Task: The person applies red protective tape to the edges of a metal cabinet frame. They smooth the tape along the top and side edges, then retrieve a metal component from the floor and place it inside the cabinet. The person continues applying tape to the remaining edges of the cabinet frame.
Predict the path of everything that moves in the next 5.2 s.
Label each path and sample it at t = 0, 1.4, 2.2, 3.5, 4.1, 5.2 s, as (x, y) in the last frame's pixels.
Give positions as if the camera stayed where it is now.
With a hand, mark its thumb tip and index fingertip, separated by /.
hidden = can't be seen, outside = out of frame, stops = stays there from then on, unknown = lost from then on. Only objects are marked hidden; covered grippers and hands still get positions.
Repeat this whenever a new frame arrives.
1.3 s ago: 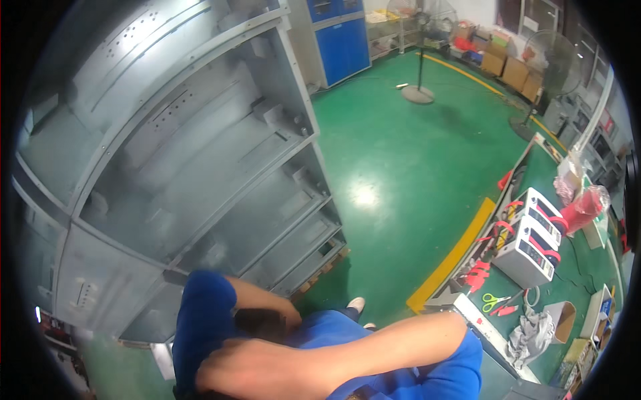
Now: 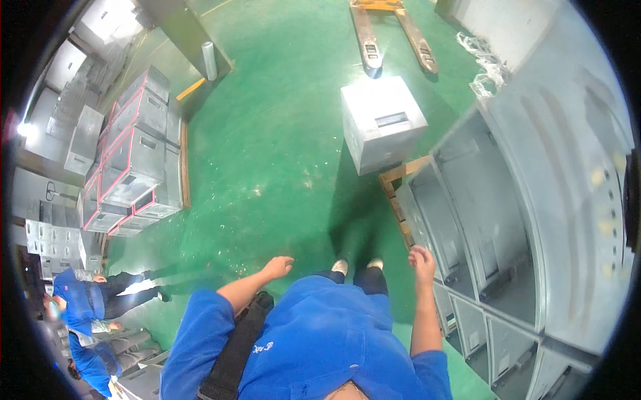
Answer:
gray metal cabinet box: (382, 124) (383, 92) (408, 80) (376, 68) (365, 67) (364, 77)
left hand: (291, 266)/(293, 259) (274, 76)/(277, 78) (333, 36)/(335, 39) (355, 91)/(363, 87) (354, 61)/(349, 63) (330, 68)/(342, 67)
right hand: (414, 253)/(414, 248) (396, 130)/(402, 134) (406, 110)/(408, 115) (361, 98)/(365, 100) (393, 99)/(396, 104) (335, 135)/(330, 140)

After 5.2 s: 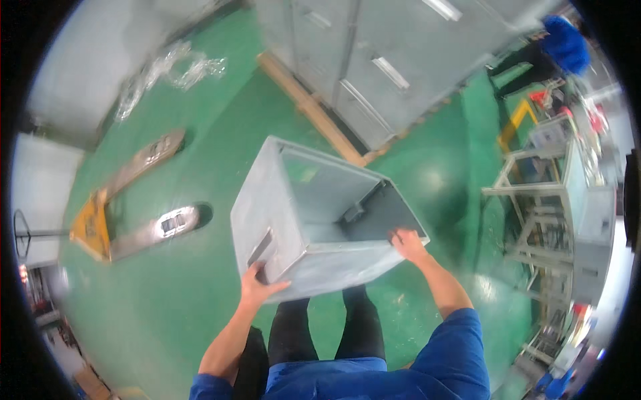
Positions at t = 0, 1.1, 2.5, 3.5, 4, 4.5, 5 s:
gray metal cabinet box: (320, 220) (546, 245) (580, 177) (587, 186) stops
light gray cloth rag: hidden (584, 147) (584, 147) (583, 153) (591, 149) (604, 159) (598, 243)
left hand: (286, 286)/(263, 266) (587, 197)/(589, 190) (574, 116)/(574, 125) (578, 147)/(587, 153) (597, 145)/(599, 150) (609, 138)/(616, 144) (600, 136)/(604, 146)
right hand: (389, 237)/(395, 242) (544, 339)/(536, 343) (600, 147)/(600, 146) (606, 160)/(605, 160) (611, 143)/(613, 149) (617, 173)/(620, 179) (606, 255)/(606, 260)

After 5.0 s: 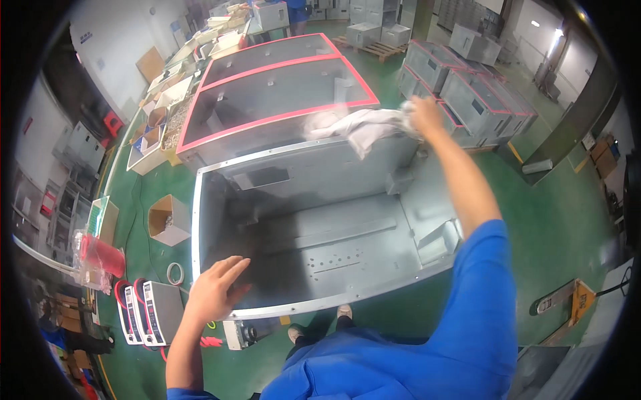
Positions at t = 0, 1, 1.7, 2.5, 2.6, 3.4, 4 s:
light gray cloth rag: (363, 125) (294, 301) (173, 312) (192, 262) stops
long red tape strip: hidden hidden hidden (161, 348) (165, 349) (218, 383) (336, 337)
left hand: (247, 288)/(247, 261) (206, 318)/(195, 287) (135, 338)/(136, 321) (145, 337)/(139, 337) (145, 344)/(141, 345) (229, 385)/(226, 384) (274, 363)/(264, 357)
right hand: (411, 111)/(409, 104) (238, 319)/(235, 302) (175, 339)/(147, 317) (230, 304)/(229, 295) (237, 314)/(237, 309) (213, 380)/(206, 370) (424, 293)/(424, 291)

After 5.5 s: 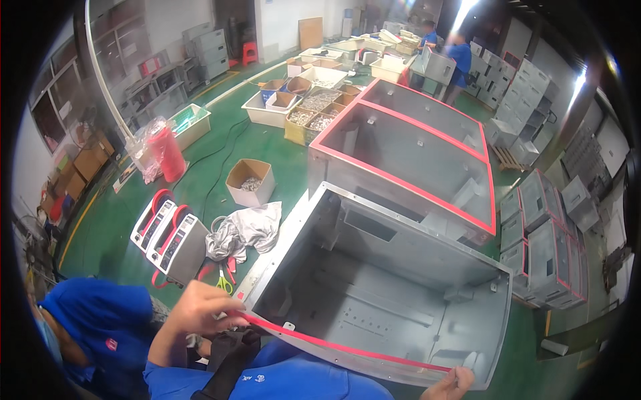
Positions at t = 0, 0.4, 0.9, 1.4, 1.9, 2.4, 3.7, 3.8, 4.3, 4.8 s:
long red tape strip: (343, 348) (331, 334) (298, 312) (301, 295) (362, 334) (410, 359) stops
left hand: (245, 324)/(241, 308) (219, 283)/(218, 272) (202, 266)/(200, 256) (197, 240)/(197, 235) (193, 219)/(195, 213) (216, 257)/(218, 258) (223, 273)/(223, 272) stops
right hand: (456, 371)/(460, 368) (456, 366)/(460, 363) (457, 352)/(462, 350) (460, 352)/(466, 346) (479, 373)/(486, 370) (503, 375)/(503, 373) (485, 372)/(483, 372) stops

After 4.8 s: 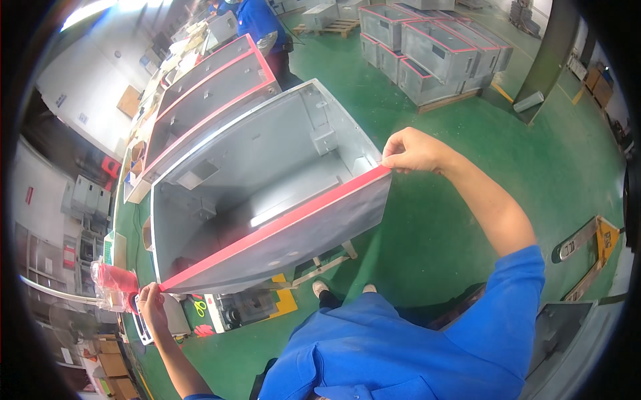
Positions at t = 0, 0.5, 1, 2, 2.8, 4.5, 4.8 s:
long red tape strip: (280, 223) (278, 227) (272, 232) (251, 245) (264, 252) (213, 260) (213, 260)
left hand: (152, 285)/(154, 284) (154, 286)/(155, 285) (154, 286)/(156, 286) (160, 287)/(160, 291) (162, 286)/(161, 290) (166, 281)/(166, 284) (167, 281)/(166, 284)
right hand: (385, 164)/(390, 165) (388, 164)/(392, 164) (390, 164)/(395, 164) (395, 160)/(400, 154) (356, 190)/(349, 177) (246, 265)/(227, 250) (248, 263)/(229, 248)

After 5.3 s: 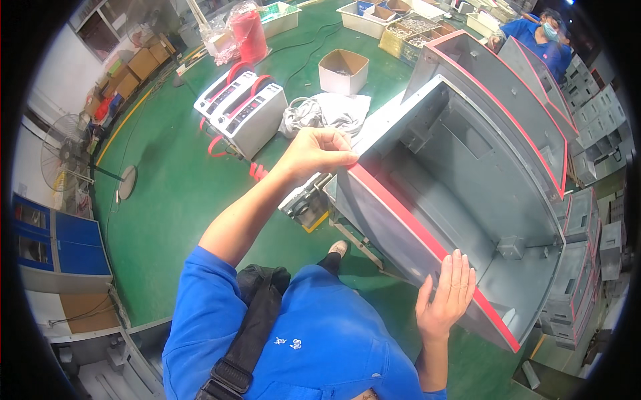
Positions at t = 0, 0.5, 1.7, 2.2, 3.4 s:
gray metal cabinet box: (453, 210) (453, 210) (454, 217) (453, 223) (433, 255)
long red tape strip: (431, 243) (434, 246) (444, 262) (465, 287) (435, 339)
left hand: (352, 161)/(345, 161) (352, 164)/(350, 153) (363, 145)/(381, 138) (385, 154)/(380, 145) (380, 272)/(404, 264)

